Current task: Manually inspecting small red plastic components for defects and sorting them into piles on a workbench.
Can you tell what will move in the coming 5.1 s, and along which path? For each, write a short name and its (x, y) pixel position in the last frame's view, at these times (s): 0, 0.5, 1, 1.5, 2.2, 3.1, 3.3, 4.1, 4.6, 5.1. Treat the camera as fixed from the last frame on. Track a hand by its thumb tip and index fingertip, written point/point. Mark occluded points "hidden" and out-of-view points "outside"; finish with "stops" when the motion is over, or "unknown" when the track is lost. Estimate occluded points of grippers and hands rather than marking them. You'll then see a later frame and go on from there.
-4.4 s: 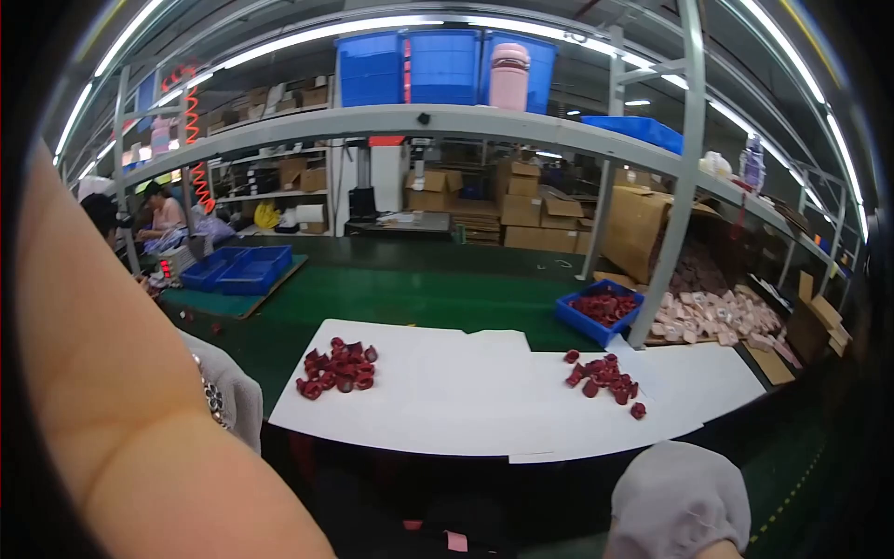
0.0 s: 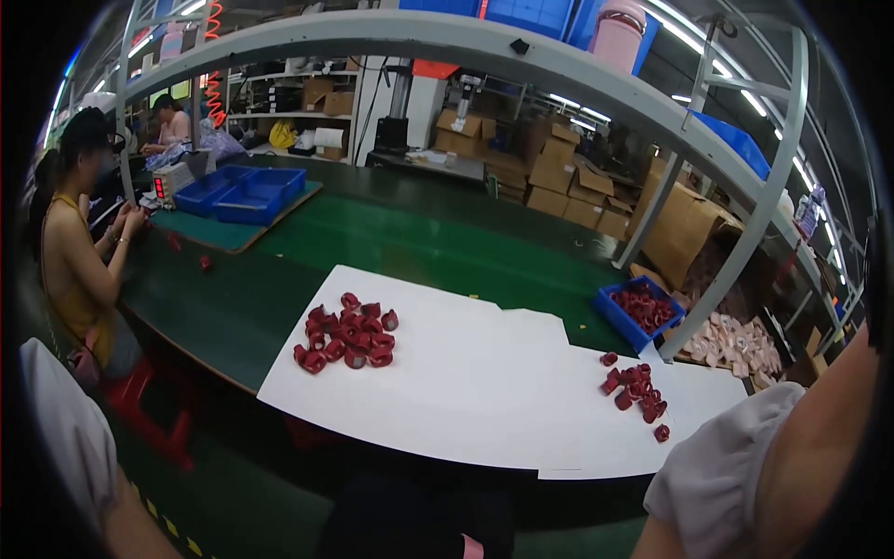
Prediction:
small red plastic ring with display: (355, 358) (355, 358) (355, 358) (355, 358) (355, 358) (493, 335) stops

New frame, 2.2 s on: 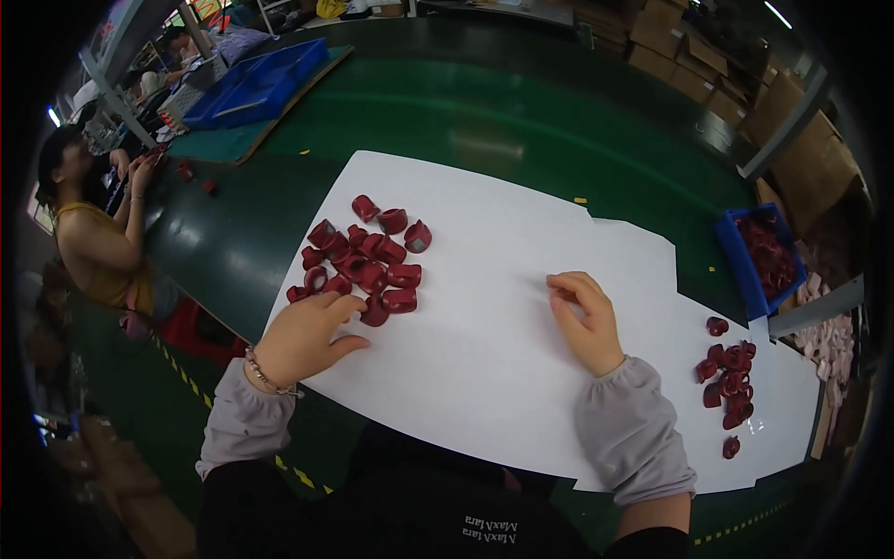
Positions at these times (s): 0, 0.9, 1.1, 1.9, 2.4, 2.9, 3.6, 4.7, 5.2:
small red plastic ring with display: (374, 310) (572, 291) (567, 285) (564, 289) (563, 289) (563, 290) hidden hidden hidden
small red plastic ring with display: (394, 219) (394, 219) (394, 219) (394, 219) (394, 219) (394, 219) (394, 219) (401, 225) (503, 195)
left hand: (366, 337)/(361, 310) (565, 301)/(573, 300) (555, 305)/(568, 297) (550, 303)/(566, 294) (548, 304)/(564, 295) (549, 306)/(566, 298) (500, 269)/(509, 239) (411, 210)/(395, 204) (498, 205)/(498, 199)
right hand: (559, 302)/(552, 285) (576, 308)/(575, 270) (571, 305)/(572, 263) (564, 313)/(569, 265) (560, 313)/(566, 268) (560, 315)/(564, 273) (620, 279)/(626, 246) (602, 288)/(599, 271) (605, 290)/(601, 269)

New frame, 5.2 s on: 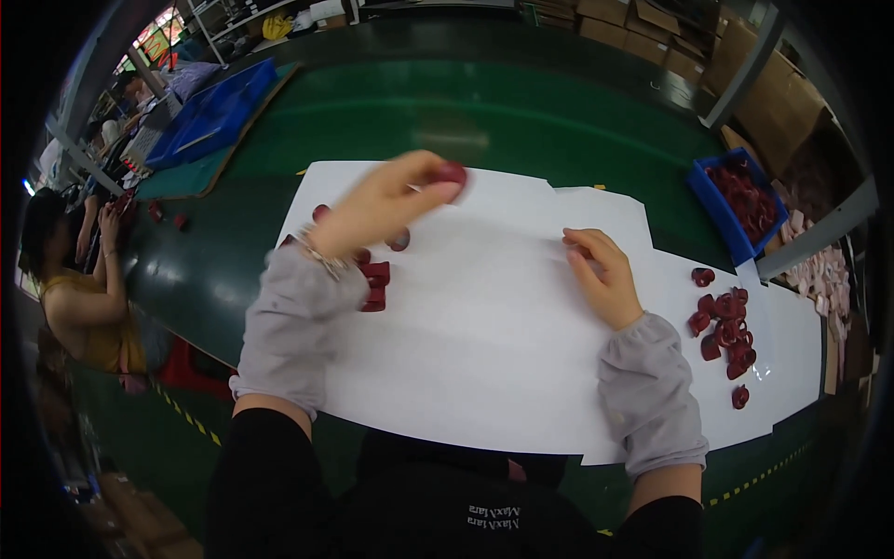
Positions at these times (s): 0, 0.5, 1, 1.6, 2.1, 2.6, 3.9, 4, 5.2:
small red plastic ring with display: (450, 177) (540, 252) (540, 259) (542, 266) stops
left hand: (446, 188)/(447, 184) (525, 262)/(522, 244) (527, 275)/(542, 260) (528, 283)/(544, 270) stops
right hand: (575, 257)/(567, 236) (549, 275)/(546, 259) (541, 283)/(539, 248) (547, 286)/(541, 252) stops

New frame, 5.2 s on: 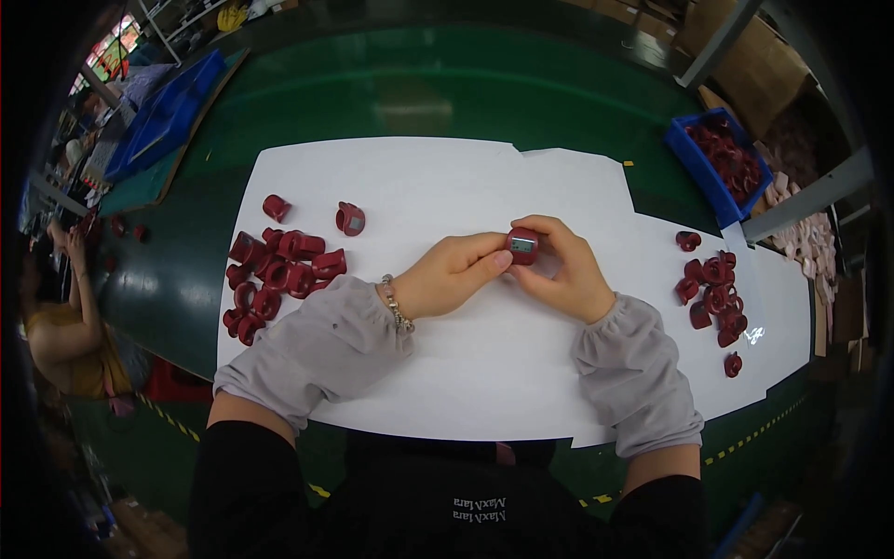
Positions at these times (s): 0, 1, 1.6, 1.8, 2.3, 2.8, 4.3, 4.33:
small red plastic ring with display: (521, 246) (675, 258) stops
small red plastic ring with display: (349, 218) (437, 219) (555, 354) (539, 353) (541, 349) (524, 266) (500, 251) (502, 249)
left hand: (505, 259)/(520, 251) (431, 233)/(427, 219) (548, 362)/(557, 348) (532, 361)/(541, 349) (537, 357)/(545, 342) (523, 269)/(537, 269) (498, 250)/(512, 263) (499, 248)/(513, 261)
right hand: (515, 269)/(517, 224) (553, 227)/(550, 209) (639, 153)/(649, 132) (633, 158)/(632, 145) (664, 240)/(664, 223) (543, 225)/(511, 222) (501, 263)/(487, 232) (504, 262)/(488, 232)

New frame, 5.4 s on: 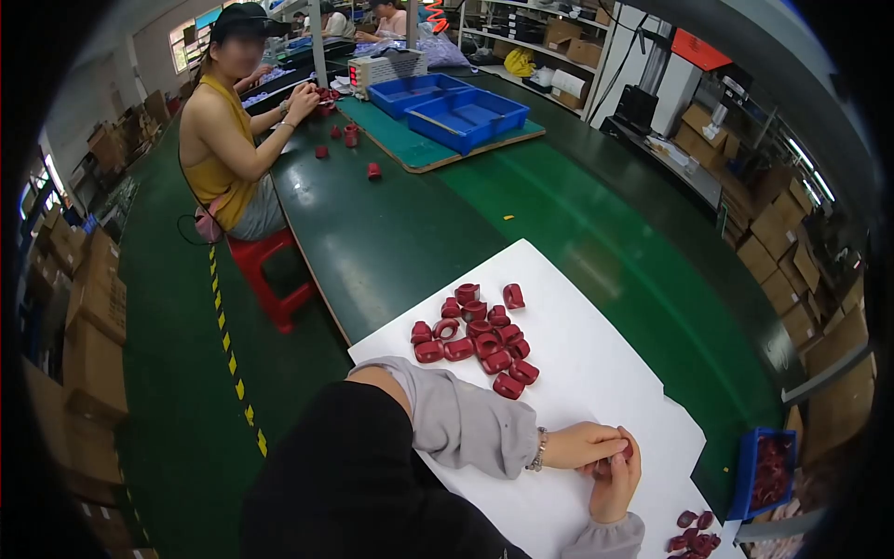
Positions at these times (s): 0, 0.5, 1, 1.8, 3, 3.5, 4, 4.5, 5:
small red plastic ring with display: (623, 450) (625, 451) (625, 450) (629, 449) (637, 440) (638, 433) (637, 439) (637, 442) (622, 437)
left hand: (624, 444)/(615, 460) (624, 445)/(616, 461) (624, 444)/(617, 460) (626, 448)/(620, 464) (626, 439)/(629, 432) (627, 439)/(633, 440) (626, 448)/(632, 449) (625, 451)/(632, 452) (611, 443)/(613, 444)
right hand: (621, 452)/(620, 429) (623, 453)/(621, 430) (622, 454)/(620, 429) (629, 451)/(630, 425) (630, 453)/(635, 444) (631, 450)/(640, 431) (631, 454)/(641, 431) (629, 456)/(643, 430) (610, 450)/(627, 423)

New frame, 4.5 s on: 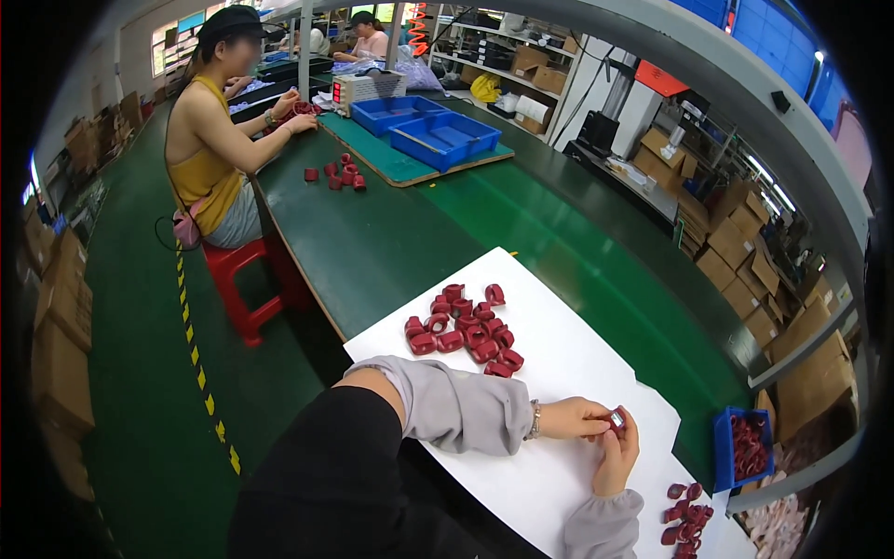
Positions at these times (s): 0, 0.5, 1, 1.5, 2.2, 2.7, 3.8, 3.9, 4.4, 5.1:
small red plastic ring with display: (616, 421) (601, 417) (595, 420) (595, 416) (736, 412) hidden hidden hidden hidden hidden
left hand: (606, 429)/(612, 431) (592, 423)/(593, 426) (588, 421)/(592, 427) (586, 420)/(591, 426) (590, 411)/(592, 417) (590, 433)/(596, 431) (601, 435)/(603, 436) stops
right hand: (610, 433)/(619, 410) (592, 430)/(604, 405) (585, 432)/(594, 411) (584, 430)/(592, 406) (721, 431)/(718, 414) (584, 437)/(585, 425) (602, 435)/(603, 427) stops

